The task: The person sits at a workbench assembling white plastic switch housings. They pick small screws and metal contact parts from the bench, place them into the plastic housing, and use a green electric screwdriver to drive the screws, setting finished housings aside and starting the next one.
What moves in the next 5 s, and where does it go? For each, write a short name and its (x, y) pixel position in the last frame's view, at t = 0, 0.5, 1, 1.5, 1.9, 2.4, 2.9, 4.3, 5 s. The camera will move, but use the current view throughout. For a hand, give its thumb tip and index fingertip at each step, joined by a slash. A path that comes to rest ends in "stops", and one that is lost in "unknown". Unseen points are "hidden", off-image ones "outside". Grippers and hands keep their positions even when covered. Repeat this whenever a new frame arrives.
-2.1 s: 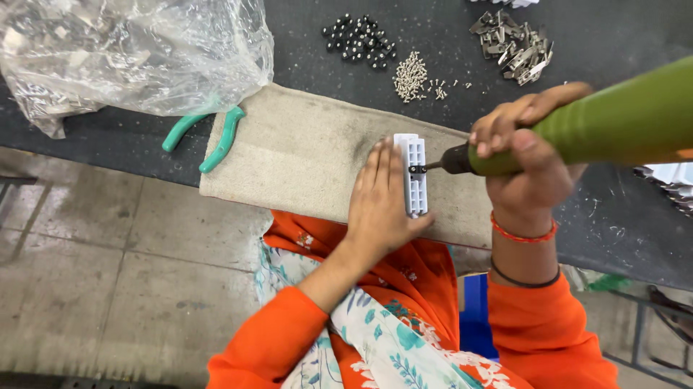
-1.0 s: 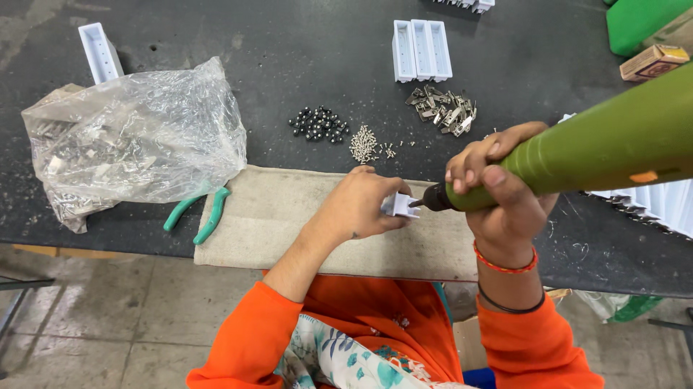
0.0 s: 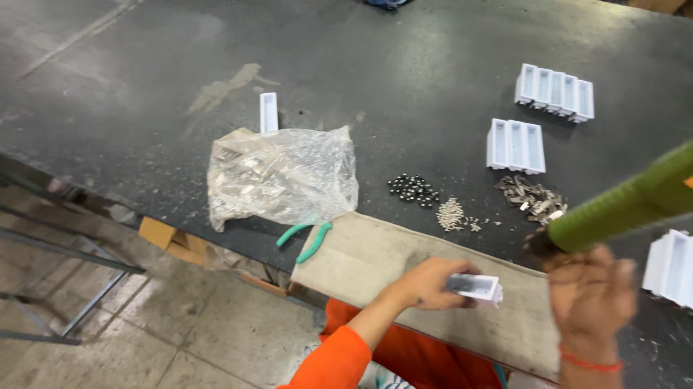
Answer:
white plastic switch housing: (474, 286) (450, 273) (434, 264) (443, 278) (451, 288) (452, 292) (449, 292) (459, 299) (470, 290)
left hand: (472, 305)/(477, 274) (465, 286)/(450, 255) (452, 277)/(442, 251) (462, 287)/(452, 259) (472, 299)/(461, 272) (467, 311)/(462, 277) (459, 308)/(460, 277) (482, 314)/(468, 282) (494, 305)/(477, 271)
right hand: (628, 264)/(563, 246) (549, 240)/(546, 234) (512, 197)/(531, 176) (553, 236)/(555, 232) (523, 243)/(533, 241) (467, 317)/(482, 300) (466, 309)/(479, 296) (487, 219)/(492, 218) (501, 234)/(506, 233)

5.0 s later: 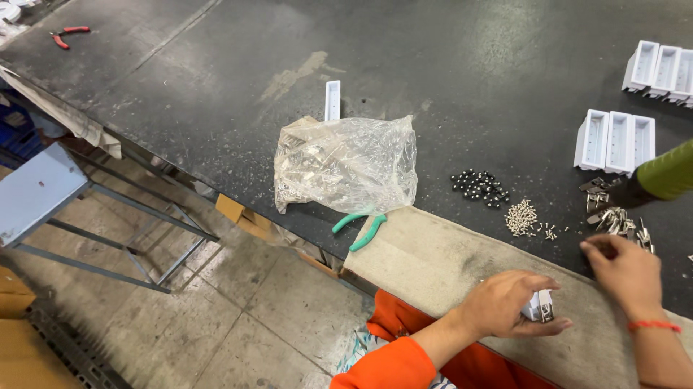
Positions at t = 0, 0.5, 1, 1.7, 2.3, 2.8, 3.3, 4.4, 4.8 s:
green electric screwdriver: (671, 173) (671, 173) (671, 173) (671, 173) (671, 173) (671, 173) outside outside (675, 314)
white plastic switch housing: (538, 306) (537, 307) (517, 313) (519, 314) (518, 317) (524, 313) (529, 313) (518, 306) (513, 303)
metal contact clip: (546, 313) (546, 315) (522, 322) (525, 321) (528, 321) (531, 320) (534, 321) (548, 331) (547, 335)
left hand: (567, 327)/(549, 286) (567, 329)/(548, 286) (546, 331)/(533, 292) (544, 335)/(536, 293) (546, 342)/(537, 294) (556, 335)/(541, 291) (555, 336)/(542, 289) (569, 350)/(555, 300) (579, 352)/(557, 307)
right hand: (585, 244)/(591, 244) (594, 286)/(599, 286) (585, 325)/(590, 315) (553, 342)/(556, 329) (537, 332)/(541, 325) outside outside outside outside

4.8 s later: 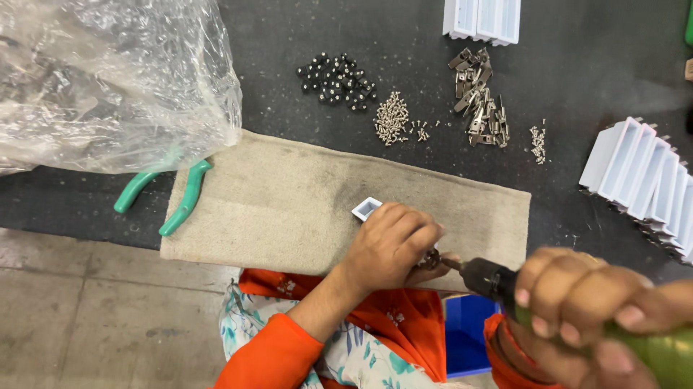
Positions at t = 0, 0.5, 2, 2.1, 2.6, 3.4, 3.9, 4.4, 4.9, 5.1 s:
green electric screwdriver: (639, 340) outside outside outside outside outside outside hidden hidden hidden
white plastic switch housing: (394, 231) (416, 217) (436, 222) (417, 210) (399, 212) (401, 216) (401, 220) (388, 224) (390, 218) (389, 218)
metal contact clip: (429, 258) (431, 221) hidden hidden hidden hidden hidden hidden hidden hidden
left hand: (456, 264)/(437, 229) (422, 228)/(418, 188) (418, 257)/(416, 208) (423, 243)/(409, 189) (398, 228)/(394, 192) (402, 231)/(396, 193) (427, 226)/(409, 196) (413, 232)/(395, 202) (414, 227)/(397, 195) (413, 226)/(396, 195)
right hand: (612, 347)/(632, 312) (677, 275)/(668, 208) (484, 187)/(451, 168) (513, 264)/(493, 210) (586, 225)/(625, 202) (533, 233)/(563, 215) (595, 194)/(570, 157) (468, 111)/(464, 103) (446, 102)/(455, 92) (456, 111)/(460, 101)

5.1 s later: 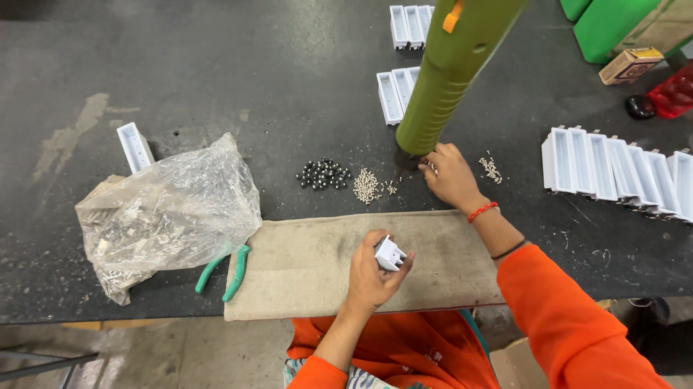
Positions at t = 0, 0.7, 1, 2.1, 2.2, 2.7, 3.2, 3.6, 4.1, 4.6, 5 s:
metal contact clip: hidden (403, 241) (403, 246) (416, 247) (412, 248) (394, 263) (394, 263) (393, 265) (395, 267) (401, 264) (403, 262)
left hand: (411, 256)/(387, 234) (408, 257)/(384, 234) (406, 259)/(382, 235) (406, 261)/(381, 237) (405, 263)/(381, 236) (402, 269)/(383, 236) (405, 264)/(386, 234) (410, 266)/(391, 236) (412, 267)/(391, 239) (417, 268)/(395, 235) (418, 267)/(395, 234)
right hand: (420, 165)/(420, 157) (405, 233)/(398, 224) (411, 248)/(410, 235) (412, 257)/(416, 243) (413, 266)/(417, 247) (396, 274)/(398, 256) (396, 274)/(400, 256) (409, 193)/(406, 187) (398, 191)/(397, 187) (418, 268)/(410, 255) (413, 262)/(407, 253)

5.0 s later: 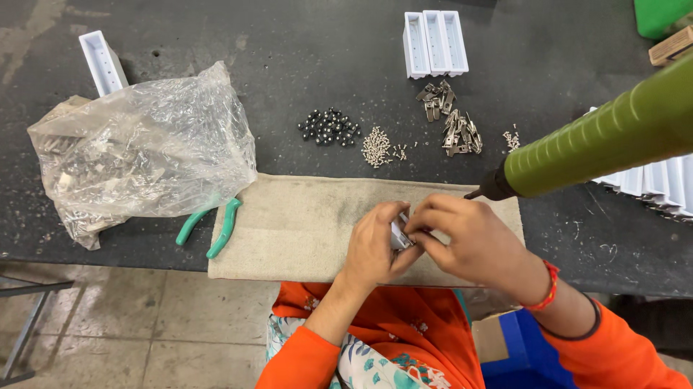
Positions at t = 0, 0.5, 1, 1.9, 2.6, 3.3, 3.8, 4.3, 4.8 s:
green electric screwdriver: (623, 128) (623, 128) (618, 163) (603, 217) (572, 197) (562, 46) stops
white plastic switch housing: (400, 231) (403, 233) (404, 231) (407, 227) (399, 221) (364, 239) (371, 297) outside (366, 376)
metal contact clip: hidden hidden hidden hidden hidden hidden hidden (246, 386) (296, 359)
metal contact clip: (407, 237) (411, 234) (414, 231) (422, 229) (426, 229) (402, 273) (409, 344) outside hidden
left hand: (421, 243)/(403, 206) (426, 235)/(404, 205) (430, 232)/(406, 200) (436, 234)/(413, 197) (447, 238)/(420, 203) (300, 197)/(326, 194) (286, 246)/(328, 232) outside/(300, 353) (335, 374)/(359, 294)
right hand: (420, 239)/(414, 229) (542, 169)/(554, 151) (534, 170)/(561, 139) (549, 216)/(569, 188) (559, 214)/(572, 178) (455, 266)/(454, 250) (419, 351)/(417, 317) outside/(441, 380) outside/(373, 326)

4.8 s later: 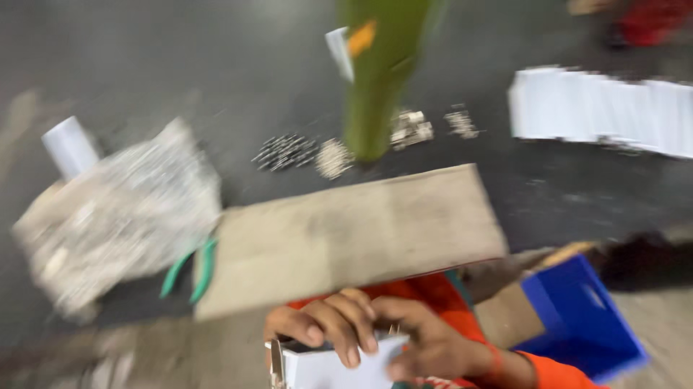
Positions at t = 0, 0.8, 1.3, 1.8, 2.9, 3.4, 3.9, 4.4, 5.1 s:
green electric screwdriver: (381, 54) (381, 54) (381, 54) (381, 54) (456, 36) (460, 140) (455, 164) (455, 162) (444, 150)
white plastic switch housing: (338, 365) outside outside outside hidden hidden hidden hidden hidden
left hand: (300, 367)/(311, 290) (371, 234)/(361, 225) (360, 233)/(353, 229) (366, 103)/(354, 80) (348, 182)/(347, 181) (318, 184)/(316, 164) (315, 184)/(301, 175) (312, 180)/(306, 174) (334, 190)/(327, 183)
right hand: (391, 375)/(359, 322) outside outside unknown

